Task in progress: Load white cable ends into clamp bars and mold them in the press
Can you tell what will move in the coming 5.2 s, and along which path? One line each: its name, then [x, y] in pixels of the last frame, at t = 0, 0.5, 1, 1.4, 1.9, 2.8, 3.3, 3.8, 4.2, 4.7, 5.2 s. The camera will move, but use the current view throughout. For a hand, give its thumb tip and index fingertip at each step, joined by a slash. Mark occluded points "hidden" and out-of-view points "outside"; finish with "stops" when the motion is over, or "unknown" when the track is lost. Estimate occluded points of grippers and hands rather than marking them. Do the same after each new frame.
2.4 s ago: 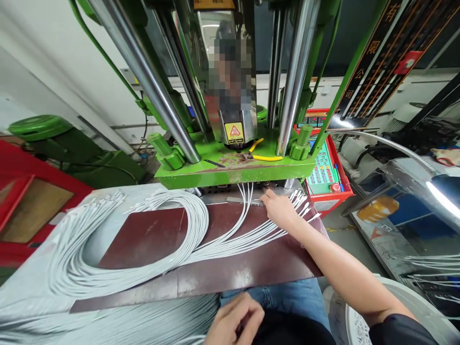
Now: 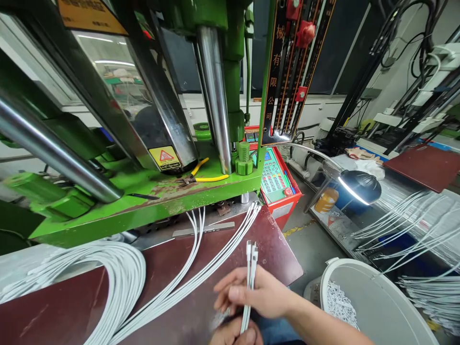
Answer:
metal clamp bar: [203, 229] [203, 229] [203, 229] [203, 229] [230, 225] [257, 246] [259, 253] [259, 255] [257, 254] [261, 253] [256, 255]
bunch of four white cables: [249, 287] [256, 273] [240, 285] [233, 300] [235, 312] [226, 307] [262, 309] [257, 310] [259, 311] [255, 317] [255, 324]
loose bundle of white cables: [219, 259] [219, 259] [218, 267] [215, 288] stops
right hand: [230, 291]/[213, 299] [240, 266]/[226, 258] [230, 243]/[228, 234] [221, 243]/[224, 232] [239, 231]/[243, 229] [258, 264]/[263, 265] [262, 254]/[250, 245] stops

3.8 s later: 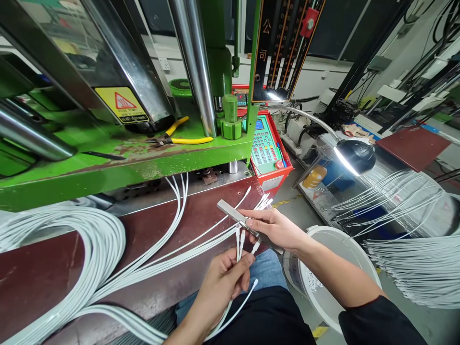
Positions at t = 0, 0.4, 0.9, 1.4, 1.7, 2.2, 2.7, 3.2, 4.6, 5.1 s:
metal clamp bar: [243, 220] [241, 220] [245, 219] [241, 221] [240, 221] [239, 219] [251, 215] [249, 216] [250, 207] [236, 224]
bunch of four white cables: [239, 266] [240, 267] [235, 272] [236, 278] [235, 277] [237, 276] [240, 271] [238, 272] [244, 271] [237, 279]
left hand: [255, 254]/[252, 267] [256, 250]/[254, 264] [239, 240]/[241, 250] [246, 248]/[241, 265] [246, 247]/[241, 261] [247, 246]/[244, 259] [225, 257]/[226, 267] [226, 257]/[228, 271] [251, 323]/[263, 322] [223, 254]/[230, 261]
right hand: [245, 222]/[233, 212] [244, 223]/[233, 211] [248, 220]/[236, 212] [245, 222]/[233, 213] [244, 222]/[233, 215] [243, 222]/[233, 212] [253, 214]/[242, 206] [251, 216]/[239, 208] [254, 213]/[248, 202] [244, 226]/[231, 218]

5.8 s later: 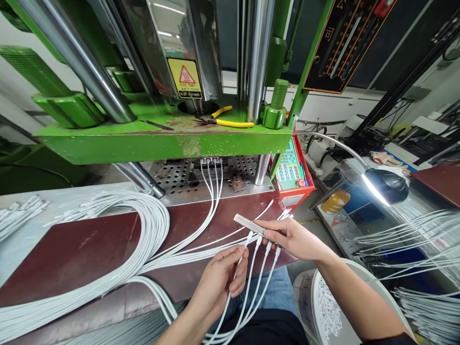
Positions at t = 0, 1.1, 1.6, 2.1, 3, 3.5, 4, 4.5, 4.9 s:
metal clamp bar: [255, 228] [227, 211] [236, 209] stops
metal clamp bar: hidden hidden hidden hidden [222, 233] [219, 243] [233, 244] [246, 243] [227, 228]
bunch of four white cables: [249, 285] [228, 230] [241, 263] stops
bunch of four white cables: [214, 203] [209, 198] [208, 197] [209, 204] [227, 280] [234, 295] [238, 295] [247, 295] [239, 279]
white plastic runner scrap: hidden hidden hidden [196, 165] [228, 246] [229, 254] [309, 221] hidden hidden
left hand: [246, 246]/[247, 257] [215, 176]/[220, 176] [211, 176]/[216, 175] [212, 191]/[218, 189] [204, 225]/[215, 230] [216, 228]/[225, 234] [215, 235]/[223, 242] [232, 231]/[240, 238] [209, 224]/[227, 236]
right hand: [265, 234]/[253, 221] [239, 209]/[231, 208] unknown

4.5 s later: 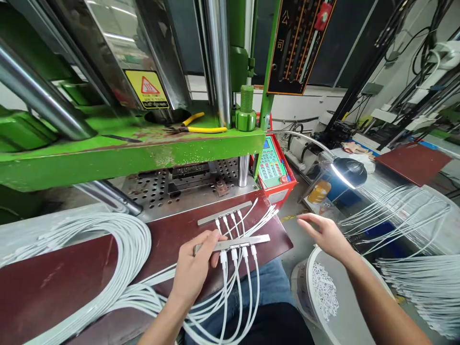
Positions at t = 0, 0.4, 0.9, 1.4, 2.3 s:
metal clamp bar: [234, 243] [212, 232] [213, 195] [201, 192] [192, 205]
bunch of four white cables: [239, 292] [228, 280] [223, 268] [185, 262] hidden
left hand: [218, 234]/[227, 239] [192, 231]/[213, 240] [229, 257]/[232, 281] [197, 254]/[216, 268] [199, 224]/[197, 221]
right hand: [301, 222]/[297, 222] [213, 229]/[219, 234] [213, 200]/[220, 204] [198, 200]/[206, 197] [217, 199]/[216, 198]

